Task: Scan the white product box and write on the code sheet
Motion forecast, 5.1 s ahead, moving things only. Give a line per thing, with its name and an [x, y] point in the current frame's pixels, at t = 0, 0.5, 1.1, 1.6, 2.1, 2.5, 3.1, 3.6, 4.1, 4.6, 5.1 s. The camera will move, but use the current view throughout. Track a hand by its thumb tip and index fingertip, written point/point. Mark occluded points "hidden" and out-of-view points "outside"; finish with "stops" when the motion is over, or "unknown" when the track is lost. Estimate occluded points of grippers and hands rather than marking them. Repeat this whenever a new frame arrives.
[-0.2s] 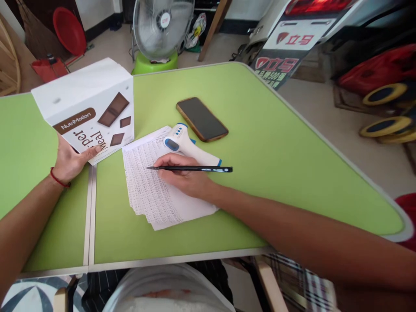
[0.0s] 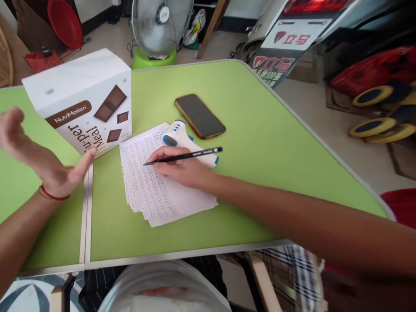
black pen: [184, 156] [187, 156] [188, 159] [183, 164] [186, 165] [188, 162] stops
left hand: [104, 162]/[44, 138] [156, 195]/[151, 186] [154, 198]/[149, 188] stops

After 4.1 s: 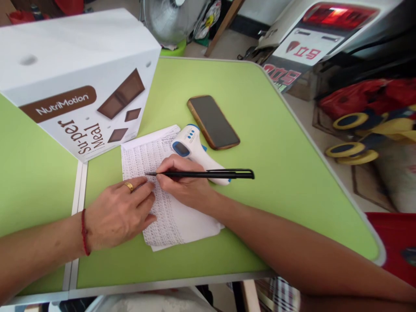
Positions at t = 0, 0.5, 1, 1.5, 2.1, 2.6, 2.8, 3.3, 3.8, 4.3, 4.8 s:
black pen: [200, 174] [198, 174] [199, 173] [203, 173] [205, 173] [200, 180] [200, 181] [202, 181] [203, 180] [205, 182] [207, 179]
right hand: [160, 176]/[160, 180] [160, 177]/[160, 181] [161, 176]/[161, 181] [163, 174]/[163, 179] [163, 174]/[160, 173] [159, 180]/[161, 185] [160, 180]/[161, 185] [161, 179]/[163, 184] [161, 180]/[164, 184] stops

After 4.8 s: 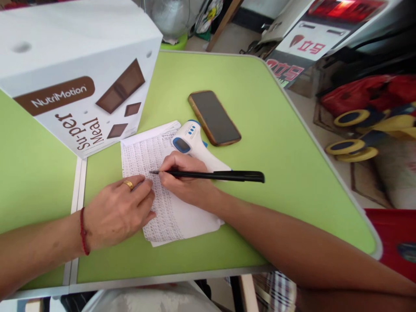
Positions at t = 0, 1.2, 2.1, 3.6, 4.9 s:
white NutriMotion product box: [75, 72] [75, 72] [75, 72] hidden [105, 120]
white and blue handheld scanner: [199, 149] [199, 149] [199, 149] [200, 165] [160, 207]
black pen: [207, 175] [204, 175] [203, 175] [169, 188] [169, 188]
right hand: [163, 174]/[166, 178] [162, 172]/[165, 177] [161, 170]/[164, 174] [169, 181]/[170, 167] [139, 221]/[143, 214]

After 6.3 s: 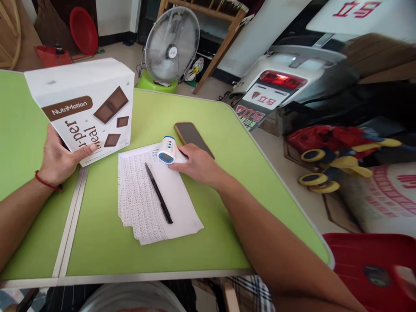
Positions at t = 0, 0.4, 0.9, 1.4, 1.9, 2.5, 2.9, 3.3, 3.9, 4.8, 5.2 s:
black pen: [159, 193] [159, 193] [160, 192] [180, 175] [183, 168] [179, 172] stops
right hand: [170, 165]/[173, 158] [168, 164]/[171, 150] [154, 175]/[146, 168] [157, 161]/[150, 160] [150, 169]/[151, 171] [148, 172]/[148, 174] stops

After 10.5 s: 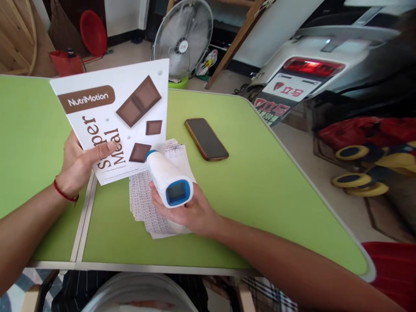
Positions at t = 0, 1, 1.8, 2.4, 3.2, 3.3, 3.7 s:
white NutriMotion product box: [114, 119] [123, 130] [124, 131] [122, 130] [96, 112] [93, 111] [92, 108]
white and blue handheld scanner: [169, 182] [159, 184] [159, 184] [159, 187] [181, 147] [179, 150] [180, 151]
left hand: [117, 145]/[105, 127] [124, 152]/[114, 136] [125, 153]/[115, 137] [123, 153]/[112, 135] [107, 139]/[81, 118] [107, 140]/[82, 116] [106, 138]/[75, 112]
right hand: [151, 210]/[154, 197] [141, 203]/[149, 202] [141, 204]/[148, 203] [141, 208]/[145, 200] [181, 161]/[179, 148] [180, 162]/[178, 153] [184, 162]/[179, 148]

